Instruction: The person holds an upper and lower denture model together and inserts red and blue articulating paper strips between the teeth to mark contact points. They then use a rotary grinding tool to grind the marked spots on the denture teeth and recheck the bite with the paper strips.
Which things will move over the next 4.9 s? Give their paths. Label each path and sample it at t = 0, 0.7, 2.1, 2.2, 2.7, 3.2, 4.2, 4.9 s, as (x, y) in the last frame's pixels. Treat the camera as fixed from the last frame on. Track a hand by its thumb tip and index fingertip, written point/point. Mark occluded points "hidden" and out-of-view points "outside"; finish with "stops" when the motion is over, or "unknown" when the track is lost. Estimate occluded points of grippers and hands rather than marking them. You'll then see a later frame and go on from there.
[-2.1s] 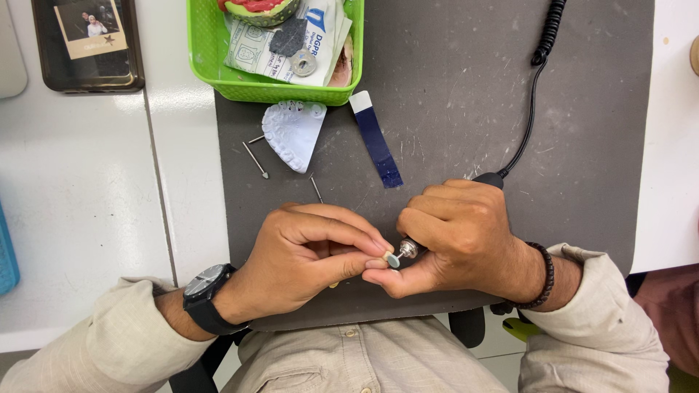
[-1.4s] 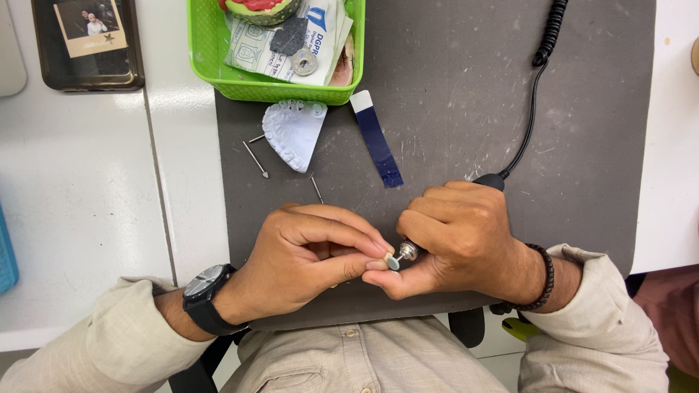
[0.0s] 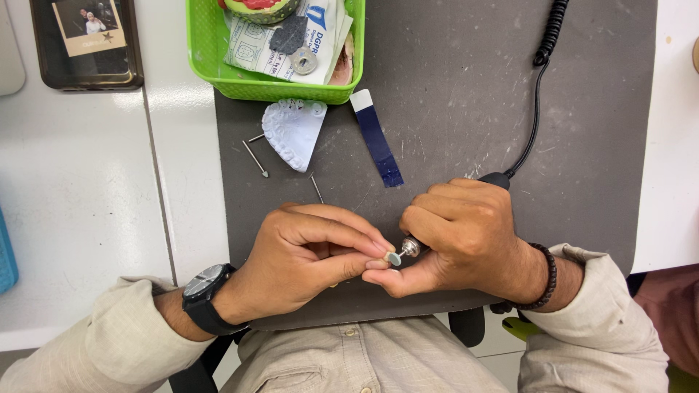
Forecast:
black rotary grinding handpiece: (450, 215) (456, 212) (443, 212) (427, 222) (437, 226) (434, 226) (438, 238) (439, 235)
small ivory tooth crown: (388, 255) (387, 254) (346, 198) stops
ivory molar crown: hidden hidden (329, 232) (329, 232) (346, 229) (352, 229) (364, 264) (366, 270)
left hand: (368, 259)/(378, 254) (370, 260)/(378, 253) (325, 248)/(321, 230) (326, 246)/(319, 231) (345, 236)/(338, 223) (352, 240)/(348, 225) (355, 275)/(364, 250) (362, 290)/(364, 256)
right hand: (363, 273)/(429, 241) (362, 276)/(439, 238) (368, 254)/(401, 227) (359, 271)/(383, 236) (372, 240)/(369, 226) (367, 240)/(367, 227) (376, 265)/(376, 256) (376, 272)/(379, 254)

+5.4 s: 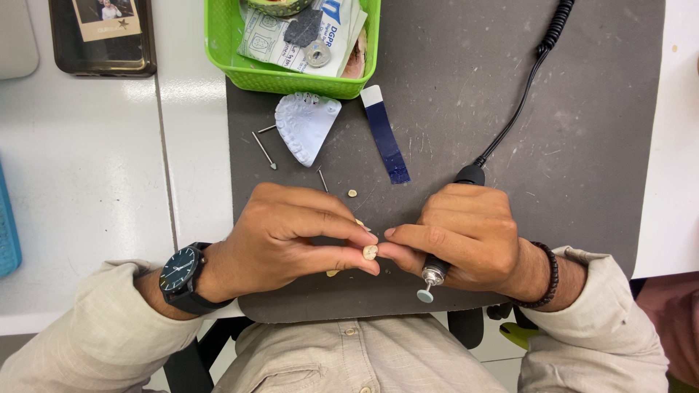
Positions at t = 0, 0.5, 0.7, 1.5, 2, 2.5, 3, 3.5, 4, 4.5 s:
ivory molar crown: (370, 252) (370, 249) (370, 246) (372, 249) (379, 261) stops
left hand: (366, 270)/(371, 239) (367, 266)/(374, 234) (366, 263)/(375, 232) (370, 266)/(373, 237) (372, 276)/(380, 252) stops
right hand: (379, 251)/(394, 234) (379, 249)/(398, 234) (379, 246)/(399, 234) (393, 262)/(419, 237) (365, 281)/(436, 238) stops

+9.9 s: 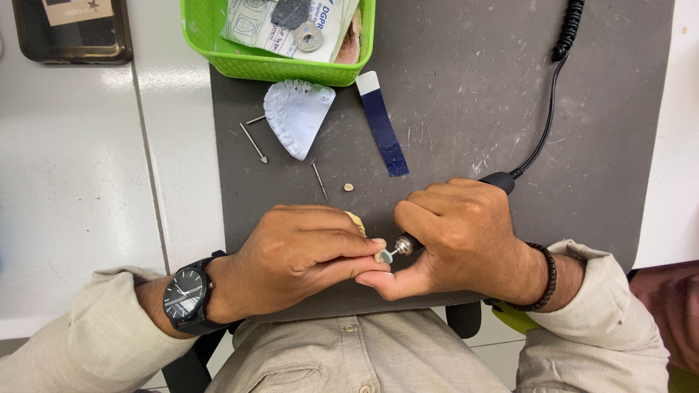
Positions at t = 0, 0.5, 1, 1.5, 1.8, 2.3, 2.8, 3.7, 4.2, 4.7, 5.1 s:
left hand: (373, 276)/(377, 246) (374, 274)/(378, 247) (375, 277)/(378, 246) (374, 278)/(379, 248) (376, 275)/(381, 247) (374, 278)/(382, 248) (373, 275)/(378, 247) (369, 266)/(371, 244) stops

